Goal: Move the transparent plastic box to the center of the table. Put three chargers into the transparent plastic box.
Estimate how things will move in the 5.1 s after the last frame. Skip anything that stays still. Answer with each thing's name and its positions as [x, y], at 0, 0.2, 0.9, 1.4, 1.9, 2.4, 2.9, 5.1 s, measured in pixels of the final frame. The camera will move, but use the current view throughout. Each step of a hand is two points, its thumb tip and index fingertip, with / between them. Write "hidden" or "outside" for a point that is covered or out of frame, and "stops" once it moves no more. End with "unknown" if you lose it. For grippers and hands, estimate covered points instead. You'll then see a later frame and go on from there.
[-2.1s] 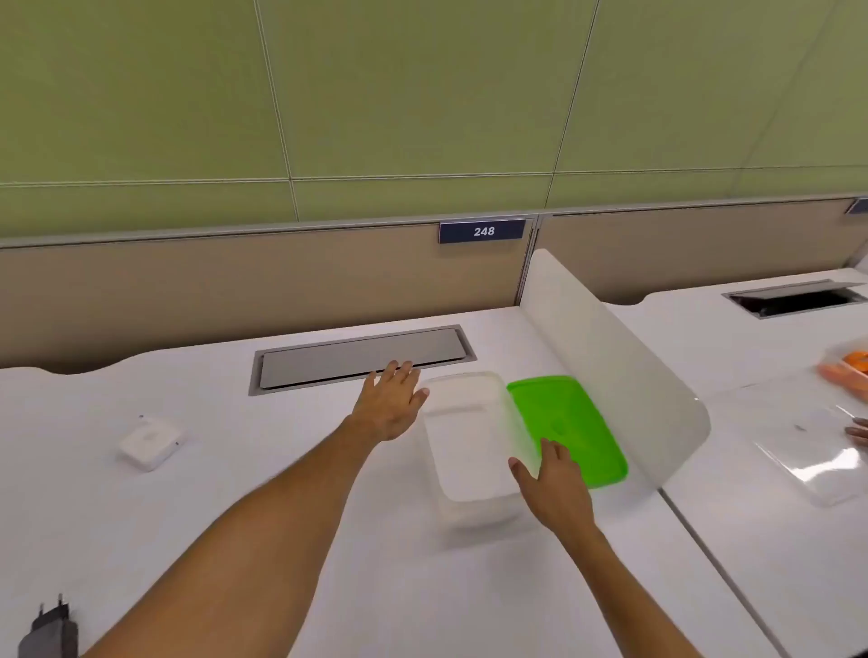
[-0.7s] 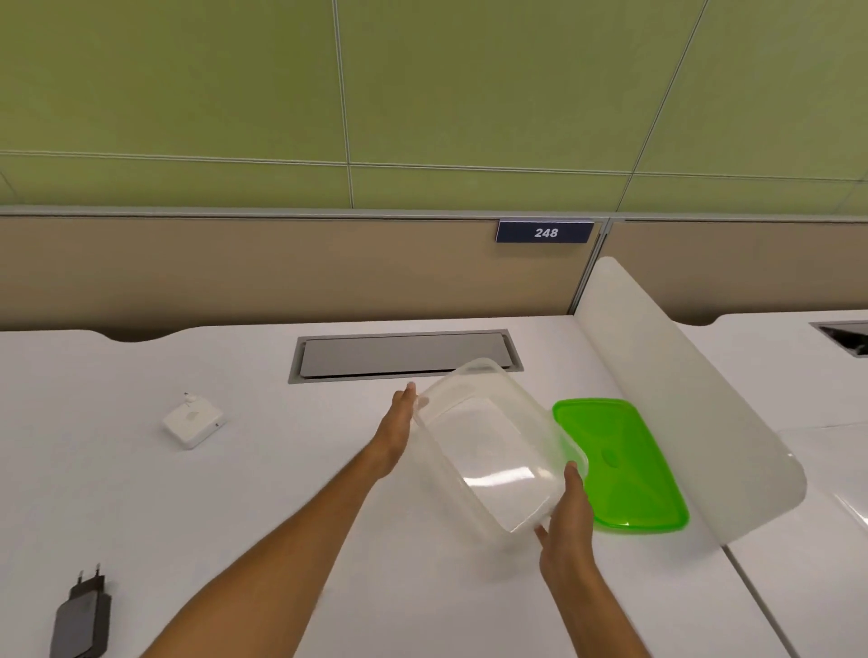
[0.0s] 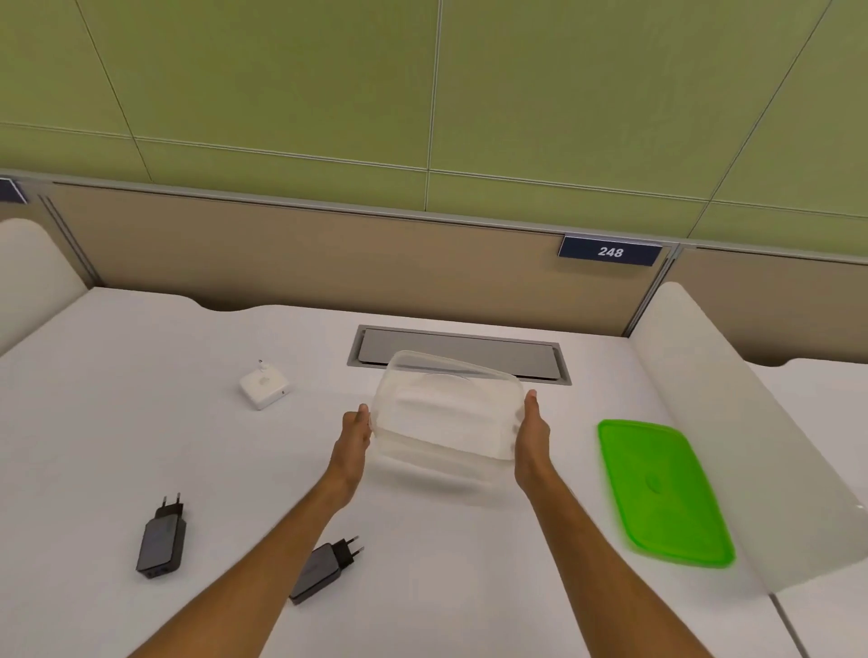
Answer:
transparent plastic box: [446, 417] [435, 423] [429, 430] [435, 423] stops
dark gray charger: [321, 570] [321, 570] [321, 570] [321, 570] [314, 573] [312, 577] [355, 453] [422, 442]
left hand: [359, 408]/[365, 434] [352, 423]/[356, 450] [344, 441]/[353, 447] [299, 507]/[295, 480] [298, 513]/[294, 487] [298, 517]/[295, 483] [299, 517]/[296, 483] [285, 521]/[283, 485]
right hand: [526, 392]/[513, 405] [515, 387]/[501, 401] [498, 396]/[504, 403] [358, 484]/[356, 449] [325, 583]/[314, 534] [325, 573]/[311, 552] [358, 468]/[362, 445] [206, 520]/[172, 503]

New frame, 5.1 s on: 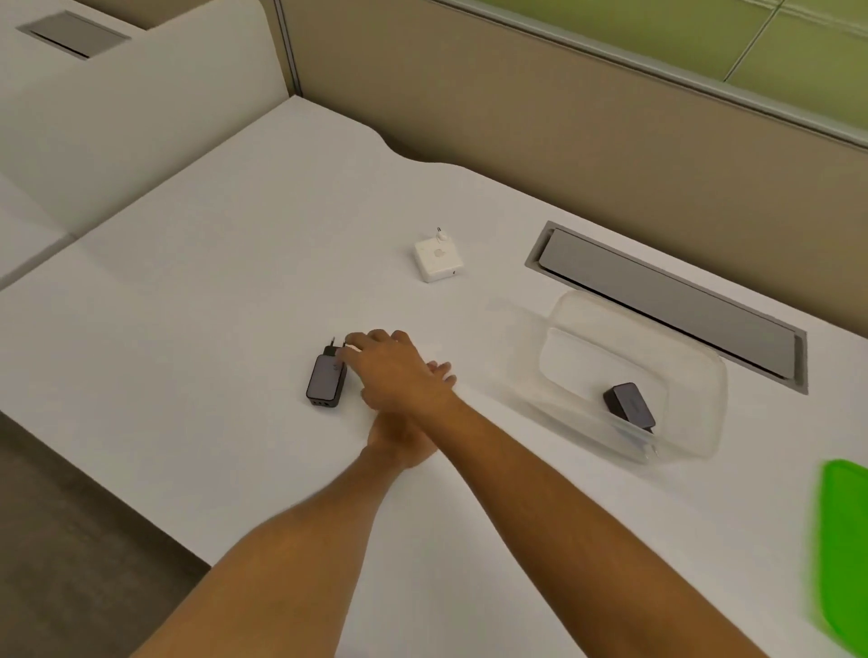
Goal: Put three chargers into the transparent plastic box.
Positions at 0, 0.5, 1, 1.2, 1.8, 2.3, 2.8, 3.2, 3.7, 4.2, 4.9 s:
dark gray charger: [327, 377] [320, 391] [377, 321] [451, 282] [581, 334] [570, 346] [564, 340] [575, 345] stops
right hand: [371, 379]/[344, 350] [332, 382]/[313, 369] [394, 332]/[385, 301] [461, 300]/[464, 267] [599, 346]/[599, 329] [587, 355]/[588, 340] [574, 349]/[582, 334] [573, 261]/[581, 268] [471, 279]/[465, 256] [450, 273]/[426, 232] [449, 295]/[446, 253]

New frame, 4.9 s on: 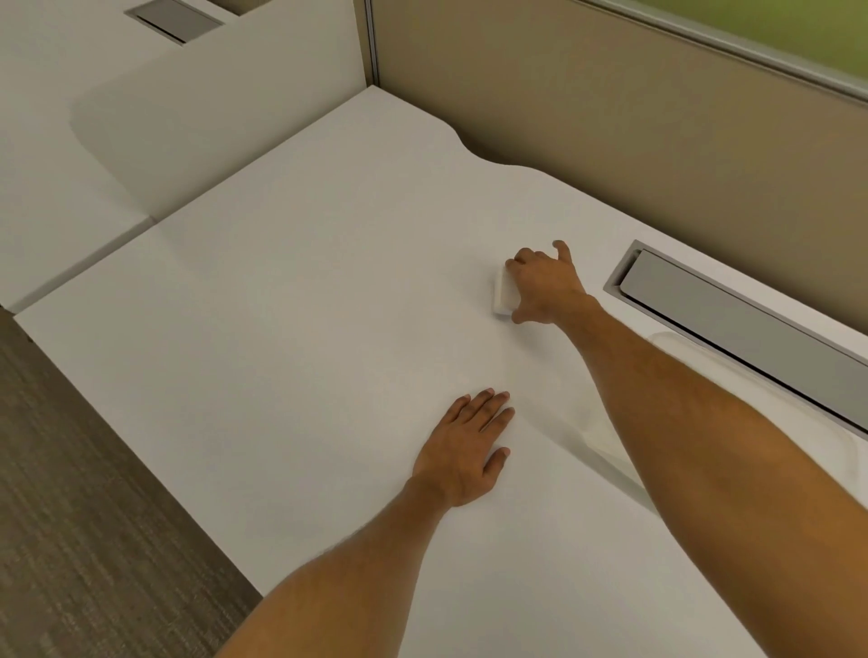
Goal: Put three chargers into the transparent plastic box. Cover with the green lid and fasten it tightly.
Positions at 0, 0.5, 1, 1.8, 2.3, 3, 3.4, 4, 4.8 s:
white square charger: [509, 290] [593, 269] [696, 368] [643, 426] stops
left hand: [504, 444]/[508, 402] [504, 445]/[510, 405] [503, 446]/[509, 406] [501, 446]/[508, 407] [505, 450]/[508, 407] [503, 450]/[508, 410] [503, 452]/[507, 409] [519, 436]/[520, 396] [694, 372]/[701, 341]
right hand: [515, 317]/[515, 270] [580, 300]/[613, 246] [667, 383]/[722, 364] [620, 424]/[659, 417] [795, 434]/[830, 428] outside outside outside outside

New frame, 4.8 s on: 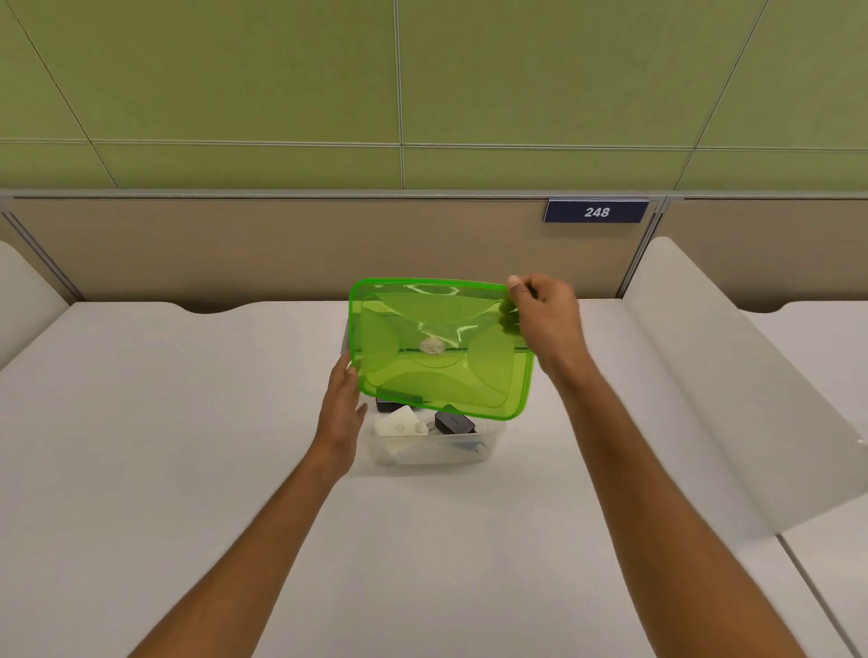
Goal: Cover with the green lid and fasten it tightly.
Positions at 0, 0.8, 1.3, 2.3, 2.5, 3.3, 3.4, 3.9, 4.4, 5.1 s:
green plastic lid: [438, 347] [422, 375] [429, 392] [427, 395] [427, 399] stops
left hand: [352, 371]/[354, 352] [351, 411]/[355, 399] [364, 420]/[359, 404] [359, 423]/[352, 411] [359, 424]/[353, 414] [369, 357]/[368, 366] [368, 349]/[371, 367] [364, 342]/[370, 369] [364, 342]/[366, 369] [375, 345]/[370, 361]
right hand: [510, 278]/[503, 299] [467, 337]/[471, 322] [460, 354]/[474, 346] [470, 362]/[498, 367] [471, 369]/[501, 371] stops

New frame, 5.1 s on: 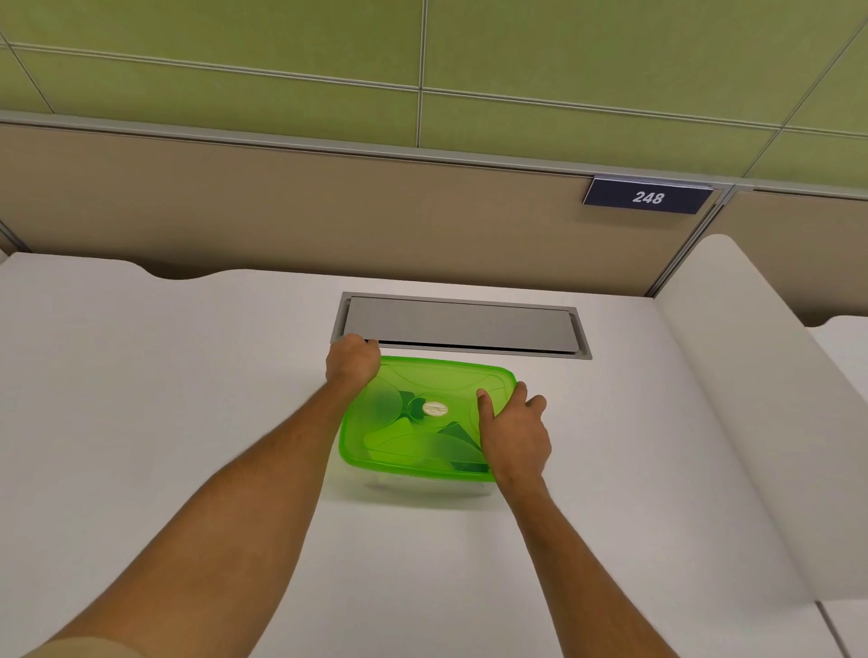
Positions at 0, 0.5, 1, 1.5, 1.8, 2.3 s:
left hand: [372, 341]/[365, 358] [376, 353]/[355, 372] [356, 382]/[343, 414] [346, 388]/[343, 424] [338, 392]/[340, 423] [334, 399]/[342, 424]

